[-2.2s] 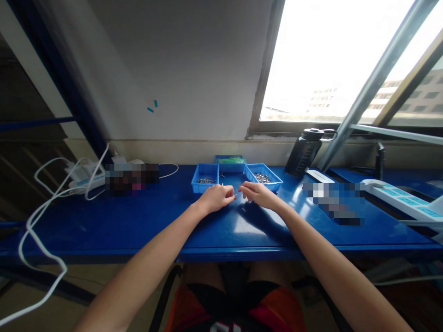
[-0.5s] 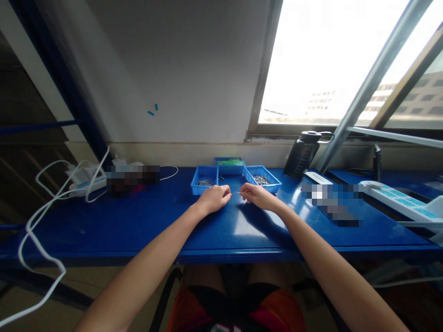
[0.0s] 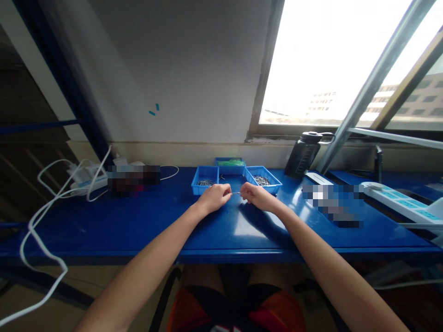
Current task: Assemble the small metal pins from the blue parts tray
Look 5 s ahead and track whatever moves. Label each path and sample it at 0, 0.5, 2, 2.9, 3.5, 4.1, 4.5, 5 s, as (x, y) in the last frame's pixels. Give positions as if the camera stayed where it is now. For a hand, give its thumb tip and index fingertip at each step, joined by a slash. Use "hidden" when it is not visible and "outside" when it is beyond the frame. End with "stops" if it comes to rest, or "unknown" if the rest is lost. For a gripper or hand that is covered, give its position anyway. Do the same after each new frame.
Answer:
left hand: (232, 195)/(231, 196) (232, 191)/(229, 196) (227, 197)/(223, 193) (225, 196)/(222, 192) (227, 197)/(220, 195) (226, 197)/(220, 197) (227, 198)/(222, 199) (231, 201)/(232, 202)
right hand: (241, 195)/(241, 195) (241, 191)/(243, 199) (245, 185)/(242, 174) (242, 196)/(247, 198) (241, 200)/(246, 201) (241, 201)/(244, 201) stops

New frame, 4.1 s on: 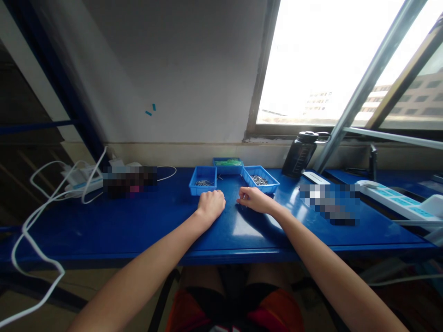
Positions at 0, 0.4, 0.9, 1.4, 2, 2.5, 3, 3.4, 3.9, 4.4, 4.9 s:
left hand: (224, 197)/(218, 198) (225, 198)/(220, 200) (229, 201)/(230, 202) (235, 201)/(237, 200) (234, 220)/(240, 198) (232, 196)/(232, 203) (235, 195)/(237, 193) (234, 195)/(235, 194) (233, 196)/(232, 197) stops

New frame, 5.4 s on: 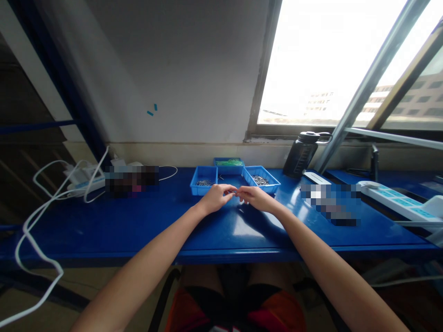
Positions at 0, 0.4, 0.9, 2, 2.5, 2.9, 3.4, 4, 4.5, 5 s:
left hand: (234, 195)/(240, 192) (236, 192)/(239, 190) (235, 196)/(232, 197) (232, 196)/(230, 196) (235, 189)/(233, 194) (236, 193)/(238, 193) (233, 196)/(231, 196) stops

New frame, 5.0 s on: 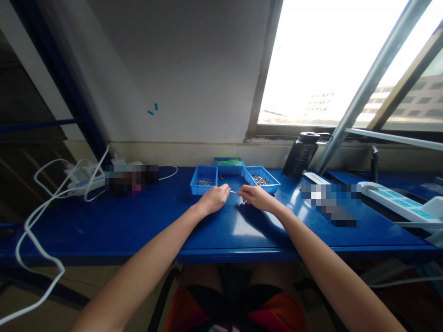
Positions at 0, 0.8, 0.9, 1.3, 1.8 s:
left hand: (231, 190)/(229, 196) (236, 194)/(238, 192) (237, 193)/(238, 193) (234, 197)/(232, 197) (233, 196)/(231, 198)

